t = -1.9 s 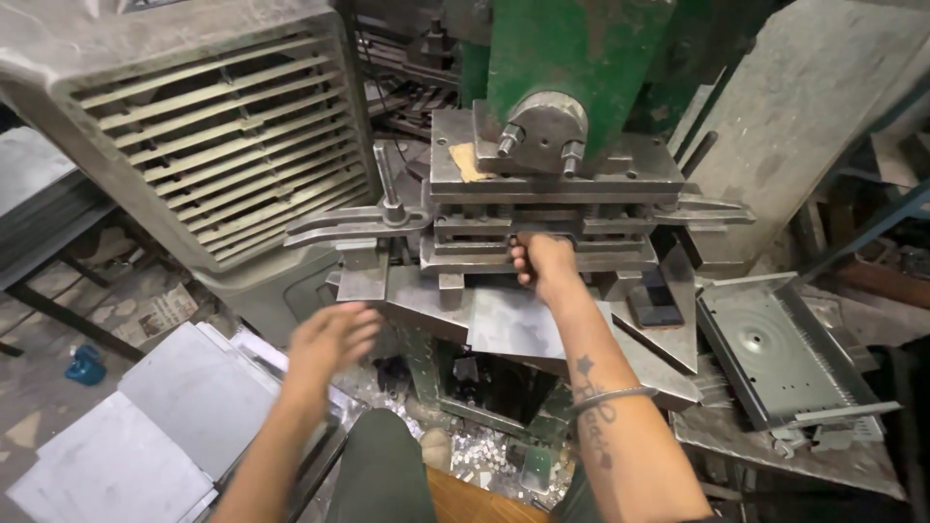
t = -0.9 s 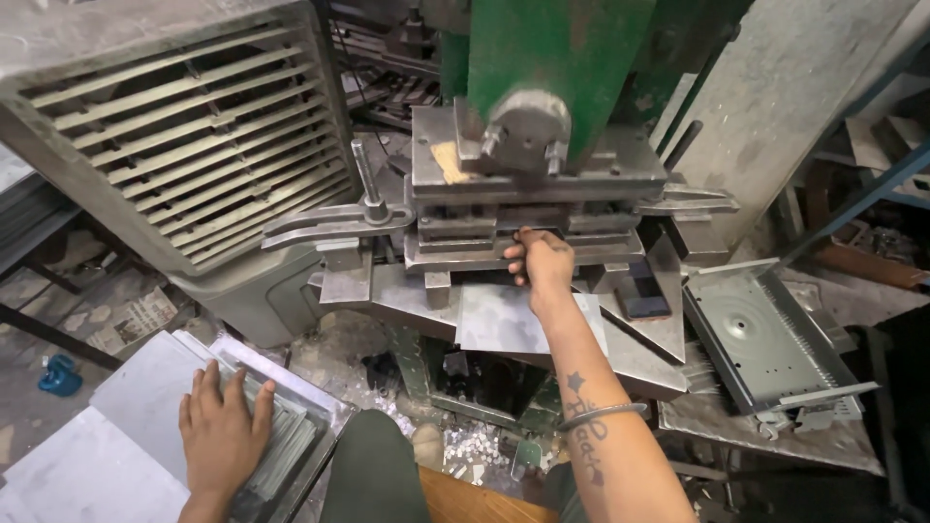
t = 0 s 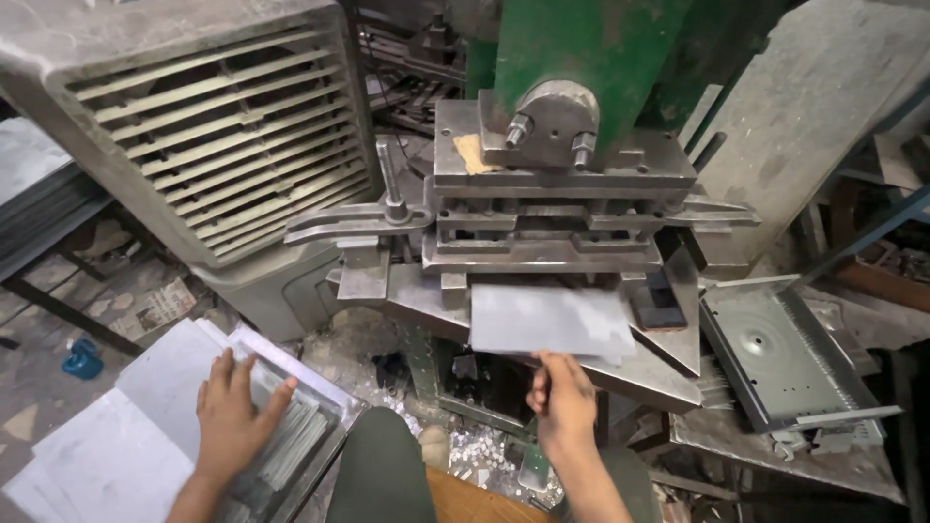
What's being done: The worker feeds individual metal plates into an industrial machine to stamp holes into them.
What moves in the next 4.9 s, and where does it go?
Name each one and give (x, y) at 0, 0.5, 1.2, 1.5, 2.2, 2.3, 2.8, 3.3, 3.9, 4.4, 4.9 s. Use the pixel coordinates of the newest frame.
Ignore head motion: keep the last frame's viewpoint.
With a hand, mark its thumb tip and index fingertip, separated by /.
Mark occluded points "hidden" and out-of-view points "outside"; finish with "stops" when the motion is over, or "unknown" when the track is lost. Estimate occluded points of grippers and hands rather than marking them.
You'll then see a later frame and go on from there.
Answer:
grey rectangular metal plate: (549, 320) (529, 332) (529, 332) (529, 332) (529, 332) (529, 332) (529, 332) (529, 332) (529, 332) hidden hidden
grey rectangular metal plate: (179, 381) (187, 406) (473, 318) (545, 271) (551, 239) (551, 235) (555, 233) (554, 233) (552, 301) (551, 343) (545, 333)
left hand: (289, 386)/(251, 355) (278, 454)/(238, 408) (378, 312)/(389, 296) (456, 251)/(465, 259) (269, 370)/(256, 361) (275, 385)/(252, 365) (281, 389)/(257, 371) (280, 390)/(259, 372) (288, 393)/(265, 371) (293, 417)/(224, 389) (256, 437)/(223, 416)
right hand: (545, 355)/(536, 355) (546, 362)/(535, 378) (508, 376)/(501, 359) (543, 291)/(535, 295) (537, 245)/(526, 244) (552, 248)/(540, 242) (555, 240)/(541, 241) (556, 238)/(541, 240) (559, 244)/(553, 249) (554, 371)/(547, 371) (559, 438)/(569, 432)

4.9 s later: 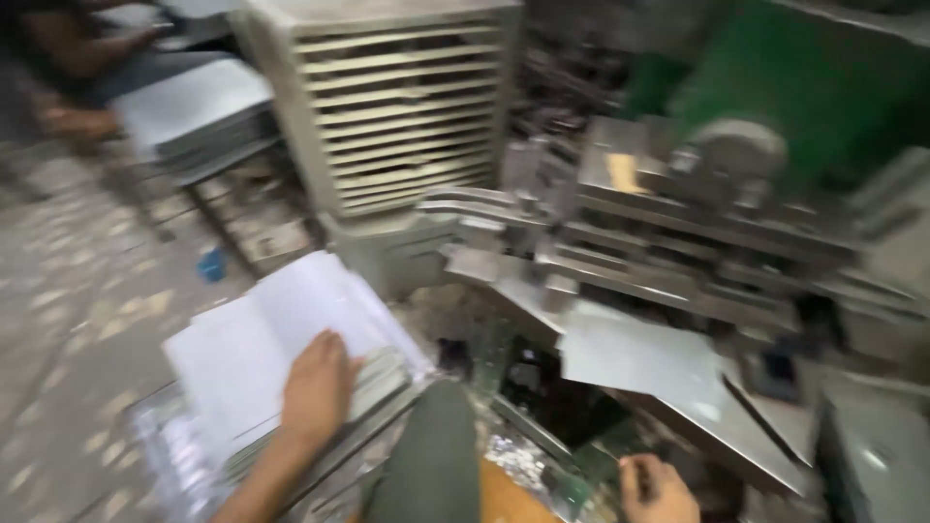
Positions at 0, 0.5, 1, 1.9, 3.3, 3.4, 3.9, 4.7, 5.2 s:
grey rectangular metal plate: (317, 312) (317, 312) (317, 312) (317, 312) (328, 317) (327, 317) (510, 287) (624, 273) (681, 267)
left hand: (358, 365)/(337, 338) (375, 378)/(341, 337) (371, 384)/(340, 338) (370, 380)/(337, 335) (378, 383)/(338, 336) (356, 391)/(335, 342) (414, 300)/(419, 300) (534, 317)/(545, 318) (359, 317)/(367, 316)
right hand: (624, 468)/(635, 467) (747, 486)/(764, 466) (809, 398)/(838, 347) (789, 440)/(809, 385) (758, 455)/(773, 424) (758, 455)/(772, 424) (693, 415)/(684, 397) (658, 269)/(652, 267) (680, 271)/(668, 269)

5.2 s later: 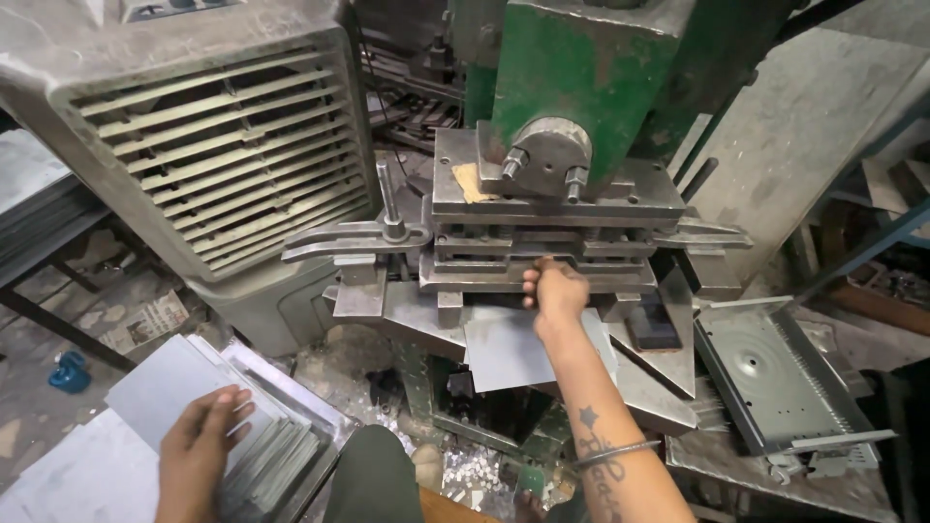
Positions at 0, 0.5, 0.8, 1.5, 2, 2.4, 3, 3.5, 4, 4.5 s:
grey rectangular metal plate: (542, 259) (547, 258) (546, 279) (541, 334) (537, 348) stops
grey rectangular metal plate: (177, 395) (185, 400) (185, 402) (178, 399) (171, 402) (171, 399) (178, 400) (189, 396) (158, 372) (539, 284)
left hand: (226, 399)/(239, 394) (212, 418)/(227, 417) (217, 424)/(228, 419) (214, 424)/(223, 420) (203, 436)/(210, 434) (201, 431)/(206, 429) (288, 466)/(224, 416) (278, 453)/(209, 405) (116, 395)/(118, 383) (455, 266)/(465, 273)
right hand: (547, 260)/(537, 261) (541, 261)/(535, 260) (542, 259)/(533, 261) (535, 367)/(531, 372) (649, 329)/(647, 310) (637, 324)/(644, 297) (676, 379)/(687, 364) (682, 394)/(694, 385) (670, 395)/(690, 380) (538, 315)/(526, 316)

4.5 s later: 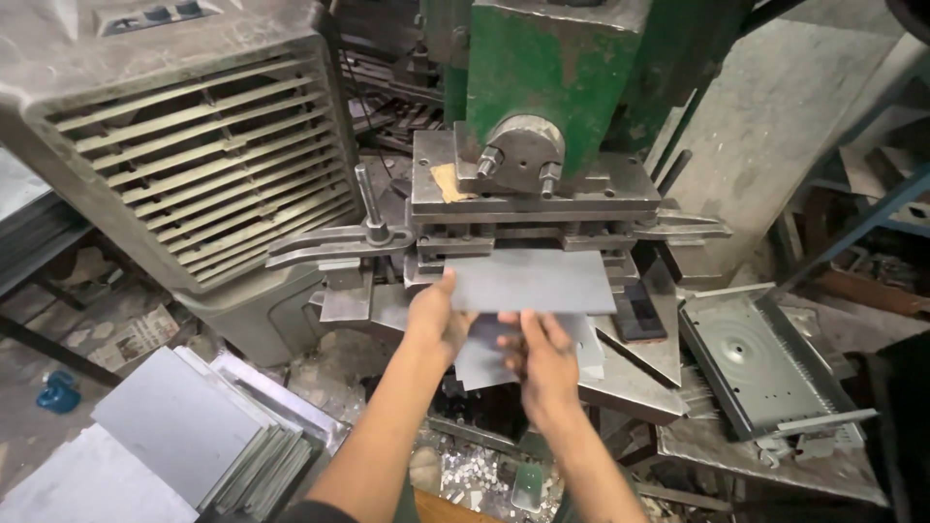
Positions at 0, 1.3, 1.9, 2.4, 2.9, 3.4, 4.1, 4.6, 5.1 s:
grey rectangular metal plate: (529, 282) (532, 250) (531, 248) (531, 292) (530, 346) (511, 347) stops
grey rectangular metal plate: (174, 423) (168, 405) (165, 406) (168, 405) (168, 406) (168, 406) (175, 407) (174, 408) (413, 322)
left hand: (445, 266)/(455, 274) (252, 392)/(261, 382) (250, 394)/(260, 383) (252, 395)/(261, 386) (239, 389)/(247, 377) (265, 450)/(212, 415) (252, 473)/(225, 423) (235, 474)/(215, 432) (317, 337)/(322, 332)
right hand: (529, 312)/(517, 314) (533, 253)/(527, 250) (532, 250)/(523, 254) (534, 252)/(529, 250) (537, 375)/(526, 384) (593, 388)/(577, 396) (638, 325)/(653, 311) (663, 326)/(680, 310) (513, 395)/(505, 381)

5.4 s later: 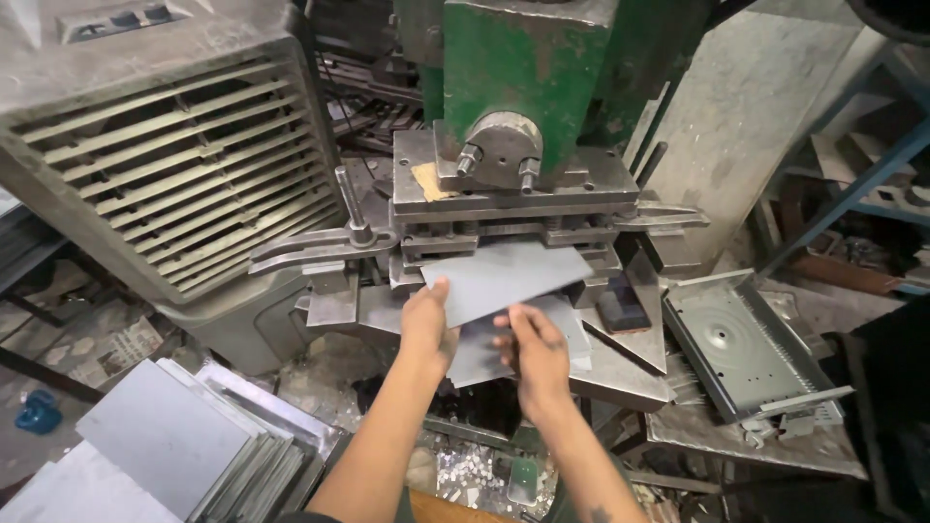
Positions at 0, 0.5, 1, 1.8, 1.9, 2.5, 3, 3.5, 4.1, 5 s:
grey rectangular metal plate: (506, 280) (509, 269) (511, 260) (514, 247) (515, 246) (518, 253) (520, 260) (520, 336) (509, 340) (509, 340)
grey rectangular metal plate: (164, 436) (164, 436) (164, 436) (164, 436) (164, 436) (168, 418) (167, 423) (151, 412) (163, 425) (386, 312)
left hand: (441, 273)/(442, 274) (431, 276)/(445, 285) (310, 380)/(330, 377) (255, 399)/(276, 392) (261, 398)/(281, 390) (234, 423)/(255, 420) (223, 436)/(246, 434) (224, 405)/(203, 409) (242, 496)/(210, 445) (293, 340)/(302, 341)
right hand: (516, 310)/(507, 310) (517, 285)/(514, 288) (494, 246)/(489, 253) (514, 252)/(508, 255) (513, 250)/(505, 256) (519, 251)/(509, 257) (517, 275)/(508, 277) (538, 357)/(530, 369) (618, 290)/(629, 280) (588, 355)/(598, 342)

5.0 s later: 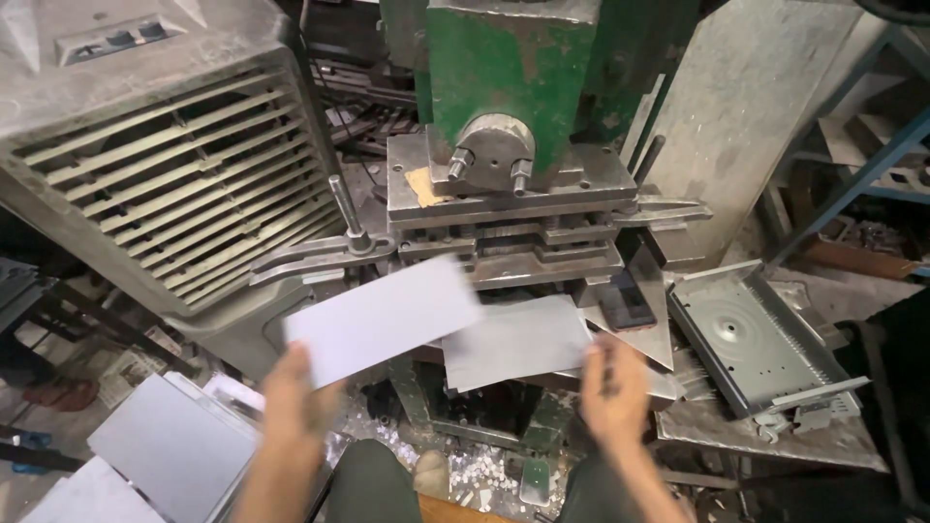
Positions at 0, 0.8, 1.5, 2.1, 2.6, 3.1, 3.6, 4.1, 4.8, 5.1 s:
grey rectangular metal plate: (384, 318) (447, 281) (512, 244) (511, 244) (530, 342) (518, 342) stops
grey rectangular metal plate: (171, 446) (171, 446) (154, 432) (175, 434) (176, 427) (179, 444) (178, 446) (375, 336) (474, 271) (516, 243)
left hand: (291, 351)/(302, 351) (378, 373)/(392, 364) (223, 416)/(228, 413) (271, 469)/(218, 438) (248, 441)/(203, 438) (286, 484)/(229, 443) (252, 501)/(222, 452) (293, 363)/(305, 358) (377, 353)/(400, 355) (284, 411)/(300, 410)
right hand: (590, 351)/(600, 337) (498, 251)/(490, 252) (517, 248)/(510, 251) (516, 250)/(508, 251) (535, 375)/(525, 387) (621, 309)/(640, 291) (646, 323)/(666, 301) (505, 410)/(493, 395) (492, 253)/(487, 256) (516, 253)/(510, 246)

